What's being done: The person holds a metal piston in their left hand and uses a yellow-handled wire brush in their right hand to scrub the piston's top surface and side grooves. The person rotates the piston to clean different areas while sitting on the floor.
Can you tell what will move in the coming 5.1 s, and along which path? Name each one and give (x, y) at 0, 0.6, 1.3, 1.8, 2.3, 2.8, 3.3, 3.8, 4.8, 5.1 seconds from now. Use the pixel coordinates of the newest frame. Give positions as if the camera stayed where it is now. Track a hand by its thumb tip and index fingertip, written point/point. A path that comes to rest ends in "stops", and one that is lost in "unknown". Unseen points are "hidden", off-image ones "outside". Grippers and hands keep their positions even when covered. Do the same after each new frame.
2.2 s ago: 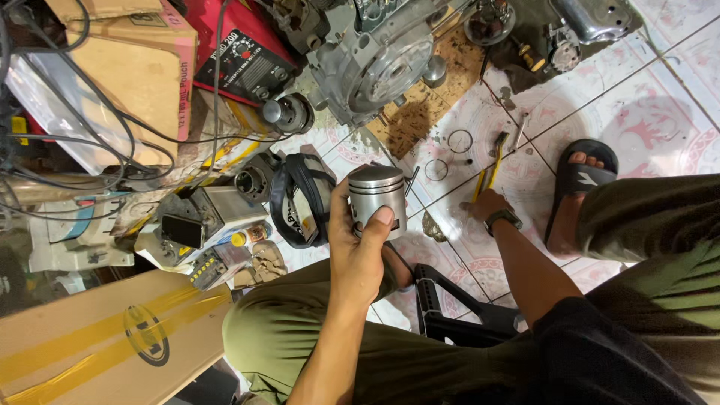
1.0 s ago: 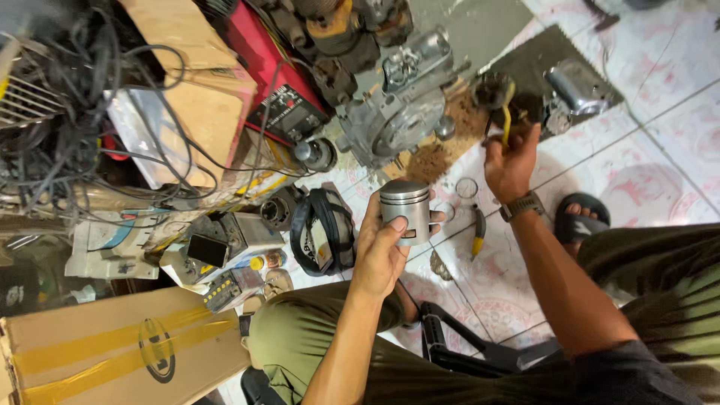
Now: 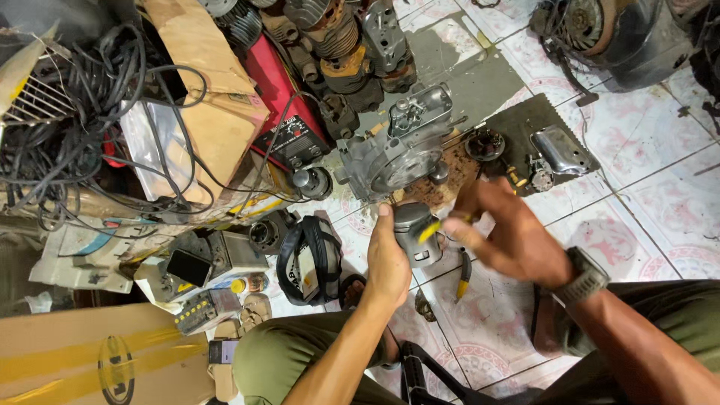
yellow-handled wire brush: (452, 220) (451, 229) (460, 230) (465, 224) (472, 216) (468, 221) (459, 233) (464, 233) (470, 228) (473, 227)
left hand: (382, 208)/(412, 202) (393, 212)/(422, 213) (392, 213)/(424, 215) (388, 216)/(420, 211) (383, 215)/(419, 209) (380, 215)/(416, 205) (385, 211)/(423, 210) (383, 212)/(422, 210) (381, 217)/(419, 214) (378, 223)/(416, 223)
right hand: (446, 225)/(452, 221) (441, 238)/(457, 231) (452, 235)/(468, 231) (458, 235)/(473, 234) (467, 225)/(479, 225) (462, 228)/(475, 225) (454, 237)/(466, 238) (456, 240)/(471, 238) (461, 238)/(475, 239) (467, 235)/(481, 236)

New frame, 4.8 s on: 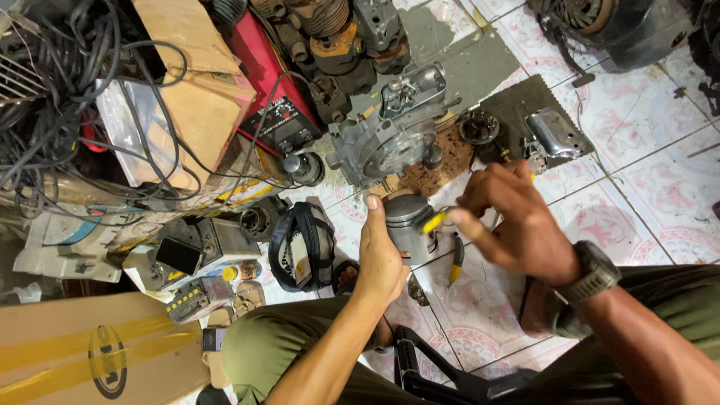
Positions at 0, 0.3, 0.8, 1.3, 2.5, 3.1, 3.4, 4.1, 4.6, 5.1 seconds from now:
yellow-handled wire brush: (460, 207) (463, 206) (452, 220) (461, 211) (463, 215) (451, 224) (453, 225) (466, 213) stops
right hand: (452, 218)/(466, 219) (457, 214)/(471, 215) (445, 227)/(462, 226) (454, 222)/(465, 220) (450, 222)/(468, 222) (440, 232)/(454, 230) (442, 233)/(452, 230) (453, 222)/(465, 222) (461, 219)/(474, 220) (460, 219)/(474, 219)

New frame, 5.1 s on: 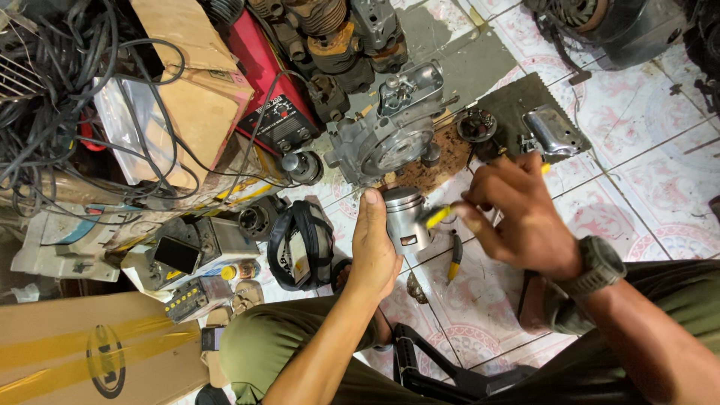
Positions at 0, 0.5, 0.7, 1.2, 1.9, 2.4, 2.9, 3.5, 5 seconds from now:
yellow-handled wire brush: (467, 202) (464, 205) (459, 217) (453, 223) (460, 218) (466, 211) (472, 203) (462, 219) (457, 226)
left hand: (367, 193)/(395, 197) (369, 189)/(395, 192) (368, 188)/(393, 193) (365, 189)/(395, 188) (370, 189)/(399, 191) (388, 203)/(397, 202) (393, 196)/(406, 187) (398, 201)/(407, 172) (394, 205)/(416, 200)
right hand: (457, 212)/(471, 211) (451, 213)/(468, 214) (444, 229)/(458, 226) (442, 237)/(452, 233) (445, 231)/(461, 228) (454, 222)/(468, 222) (462, 212)/(474, 209) (447, 232)/(464, 227) (440, 238)/(461, 238)

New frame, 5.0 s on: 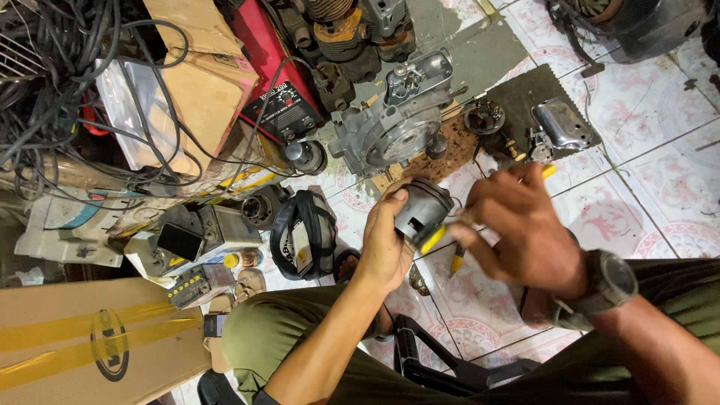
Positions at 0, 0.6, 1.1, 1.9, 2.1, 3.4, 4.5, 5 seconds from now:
yellow-handled wire brush: (467, 218) (476, 210) (468, 218) (469, 215) (489, 197) (499, 195) (477, 211) (462, 229)
left hand: (401, 195)/(424, 190) (404, 196)/(419, 177) (402, 194)/(417, 177) (405, 194)/(417, 176) (406, 197)/(415, 179) (407, 196)/(423, 172) (389, 186)/(404, 168) (393, 191)/(413, 170)
right hand: (449, 230)/(470, 230) (455, 222)/(477, 222) (448, 231)/(475, 236) (453, 225)/(472, 230) (478, 196)/(485, 212) (480, 198)/(491, 206) (459, 217)/(477, 218) (441, 239)/(451, 236)

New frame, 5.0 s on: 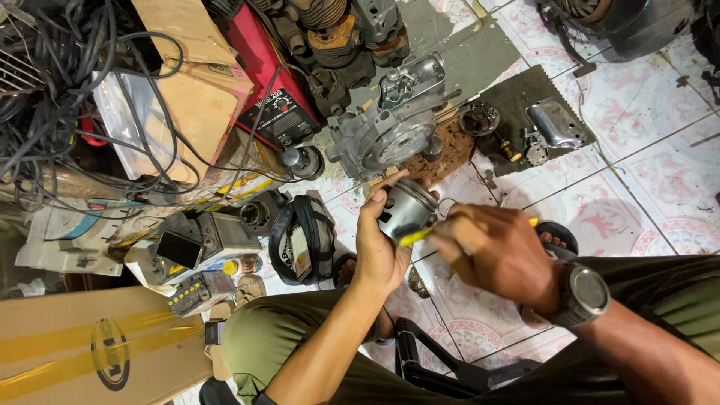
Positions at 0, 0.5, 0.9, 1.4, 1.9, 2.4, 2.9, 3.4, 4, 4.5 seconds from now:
yellow-handled wire brush: (453, 231) (454, 232) (455, 231) (449, 241) (457, 232) (467, 215) (454, 236) (453, 237) (452, 236) (460, 228)
left hand: (385, 195)/(406, 173) (386, 201)/(399, 172) (387, 203)/(398, 174) (384, 199)/(399, 173) (378, 196)/(399, 175) stops
right hand: (433, 241)/(443, 238) (436, 242)/(446, 246) (440, 240)/(451, 246) (431, 247)/(441, 250) (438, 238)/(448, 244) (453, 219)/(459, 225) (436, 246)/(446, 248) (434, 243)/(445, 246) (438, 239)/(444, 242) (441, 235)/(450, 238)

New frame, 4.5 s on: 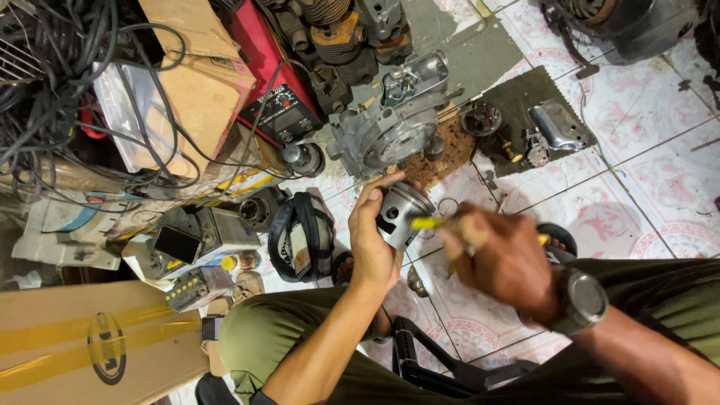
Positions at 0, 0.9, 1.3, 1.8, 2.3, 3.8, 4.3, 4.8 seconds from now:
silver metal piston: (403, 214) (401, 214) (394, 214) (396, 217) (395, 215) (404, 213) (418, 206) (416, 214)
yellow-handled wire brush: (464, 227) (458, 232) (461, 224) (464, 223) (462, 222) (468, 219) (483, 183) (484, 183)
left hand: (377, 193)/(399, 175) (375, 194)/(396, 175) (369, 196)/(387, 172) (374, 201)/(389, 174) (369, 203)/(386, 177) (381, 204)/(391, 174) (400, 196)/(396, 153) (390, 204)/(401, 167)
right hand: (445, 234)/(454, 237) (441, 239)/(449, 243) (453, 224)/(455, 221) (451, 222)/(453, 217) (448, 223)/(447, 216) (454, 218)/(453, 209) (470, 189)/(472, 189) (471, 194)/(474, 198)

